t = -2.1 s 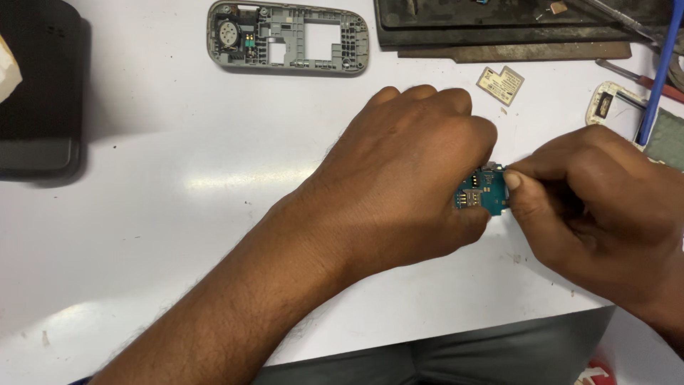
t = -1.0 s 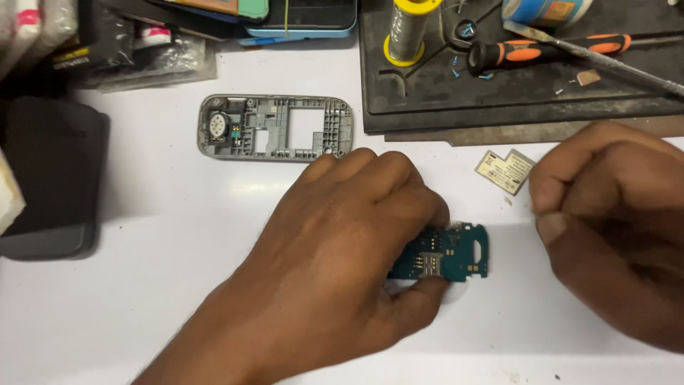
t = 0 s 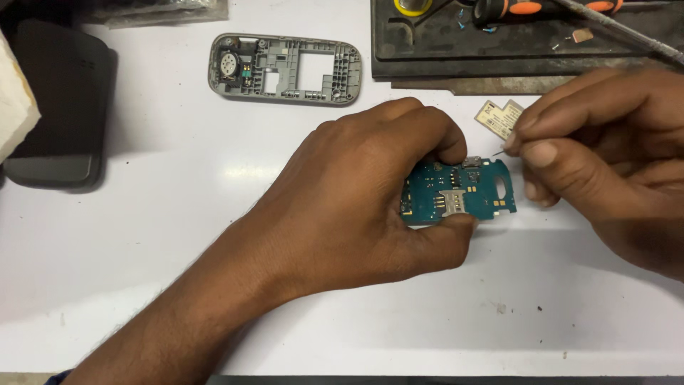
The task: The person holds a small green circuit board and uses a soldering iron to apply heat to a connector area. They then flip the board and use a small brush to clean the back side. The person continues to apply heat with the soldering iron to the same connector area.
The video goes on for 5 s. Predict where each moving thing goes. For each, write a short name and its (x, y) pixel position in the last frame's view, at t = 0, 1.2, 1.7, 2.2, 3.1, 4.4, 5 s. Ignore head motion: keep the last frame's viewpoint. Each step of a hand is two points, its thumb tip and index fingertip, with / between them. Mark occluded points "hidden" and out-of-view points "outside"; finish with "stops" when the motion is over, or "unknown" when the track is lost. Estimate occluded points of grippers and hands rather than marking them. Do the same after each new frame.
small green circuit board: (445, 195) (435, 200) (436, 201) (435, 201) (434, 200) (423, 193) (422, 190)
thin metal needle: (499, 153) hidden hidden hidden hidden (480, 176) (471, 190)
left hand: (459, 232)/(447, 172) (450, 236)/(443, 174) (453, 227)/(440, 187) (454, 224)/(438, 191) (456, 225)/(441, 189) (441, 222)/(430, 170) (441, 220)/(431, 169)
right hand: (539, 140)/(543, 125) (480, 176)/(480, 163) (477, 181)/(480, 171) (474, 182)/(477, 168) (470, 186)/(475, 169) (493, 185)/(500, 175) (485, 202)/(489, 191)

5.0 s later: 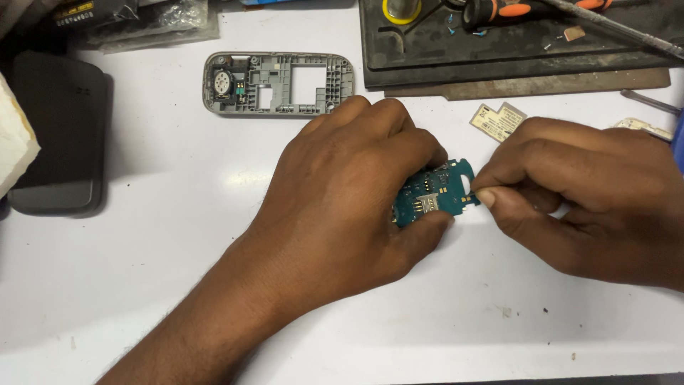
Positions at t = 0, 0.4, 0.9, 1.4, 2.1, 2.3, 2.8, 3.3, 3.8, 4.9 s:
small green circuit board: (421, 199) (422, 199) (422, 197) (423, 197) (422, 198) (422, 197) (421, 192) (433, 220) (434, 210) (442, 211)
thin metal needle: (471, 195) (471, 195) (474, 196) (472, 196) (470, 197) (471, 197) (480, 188) (498, 189) (470, 187) (461, 208)
left hand: (441, 228)/(429, 177) (444, 227)/(429, 180) (443, 227)/(428, 181) (444, 227)/(429, 180) (443, 226)/(428, 182) (442, 225)/(428, 180) (462, 199)/(428, 123) (435, 167)/(414, 96) (402, 221)/(442, 131) (423, 240)/(446, 172)
right hand: (486, 206)/(489, 195) (485, 205)/(491, 196) (493, 209)/(491, 199) (495, 210)/(489, 199) (494, 211)/(488, 200) (495, 211)/(489, 200) (491, 192)/(490, 179) (514, 178)/(527, 179) (493, 189)/(487, 177) (495, 219)/(479, 201)

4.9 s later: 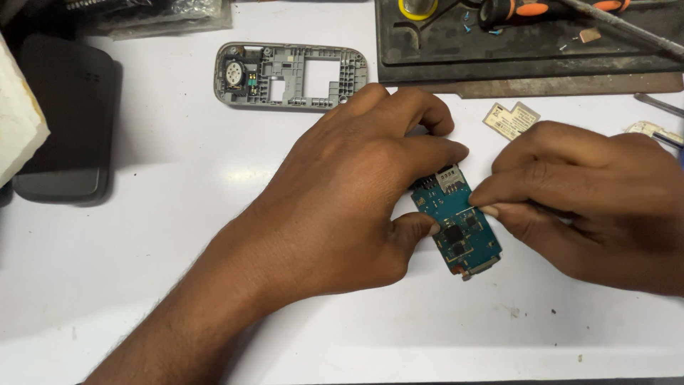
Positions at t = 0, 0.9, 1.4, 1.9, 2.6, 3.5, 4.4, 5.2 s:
right hand: (501, 221)/(485, 202) (491, 223)/(479, 200) (502, 222)/(487, 203) (489, 220)/(482, 206) (482, 224)/(483, 208) (478, 230)/(474, 217) (482, 227)/(483, 214) (479, 229)/(482, 218)

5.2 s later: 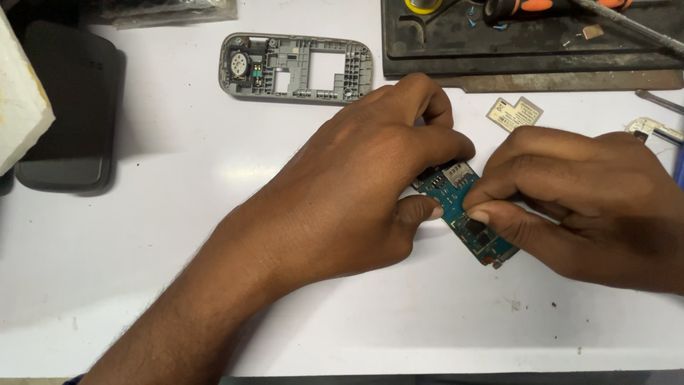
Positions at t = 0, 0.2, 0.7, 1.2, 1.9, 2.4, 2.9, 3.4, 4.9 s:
left hand: (437, 225)/(463, 169) (437, 226)/(464, 171) (435, 226)/(465, 171) (433, 225)/(456, 171) (447, 215)/(447, 169) (447, 211)/(445, 173) (447, 211)/(447, 174) (446, 209)/(447, 175) (448, 215)/(449, 175)
right hand: (479, 224)/(482, 214) (480, 222)/(482, 212) (485, 214)/(487, 209) (503, 199)/(525, 204) (507, 193)/(503, 183) (491, 209)/(489, 198) (487, 212)/(488, 199) (487, 202)/(490, 192) (502, 165)/(504, 161)

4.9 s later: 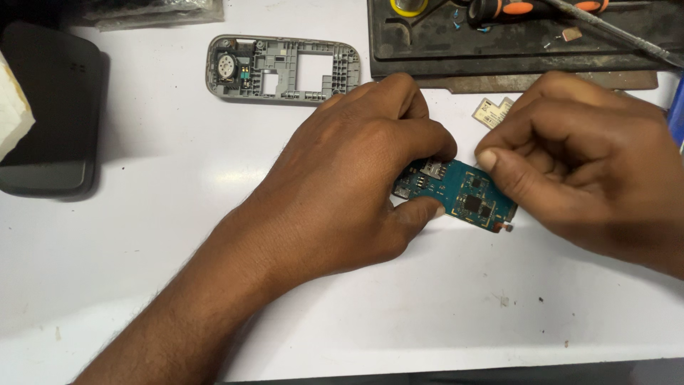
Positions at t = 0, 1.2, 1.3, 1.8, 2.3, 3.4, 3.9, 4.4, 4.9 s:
thin metal needle: hidden (492, 188) (489, 186) (476, 166) (474, 168) (479, 169) (480, 172) (481, 156) (473, 178)
left hand: (438, 214)/(437, 174) (431, 218)/(433, 161) (435, 222)/(438, 152) (438, 225)/(442, 173) (438, 223)/(438, 171) (439, 219)/(433, 170) stops
right hand: (489, 163)/(491, 160) (508, 189)/(511, 189) (504, 181)/(505, 181) (493, 163)/(497, 160) (492, 171)/(494, 160) (494, 175)/(502, 168) (504, 185)/(513, 183) (498, 169)/(498, 167) (492, 186)/(488, 174)

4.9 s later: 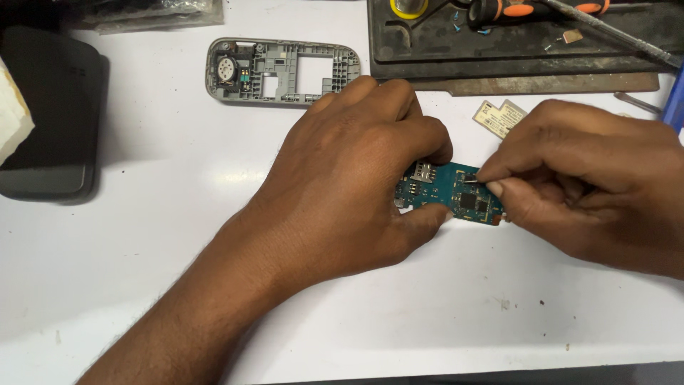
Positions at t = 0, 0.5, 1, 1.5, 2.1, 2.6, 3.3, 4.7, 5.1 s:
thin metal needle: (473, 182) (470, 182) (470, 183) (469, 183) (470, 185) (471, 185) (470, 187) (487, 173) (480, 167)
right hand: (492, 191)/(488, 178) (491, 197)/(479, 176) (492, 202)/(485, 183) (492, 202)/(485, 183) (491, 201)/(485, 184) (491, 202)/(484, 185) (499, 208)/(485, 188) (508, 186)/(501, 174) (503, 179)/(494, 165)

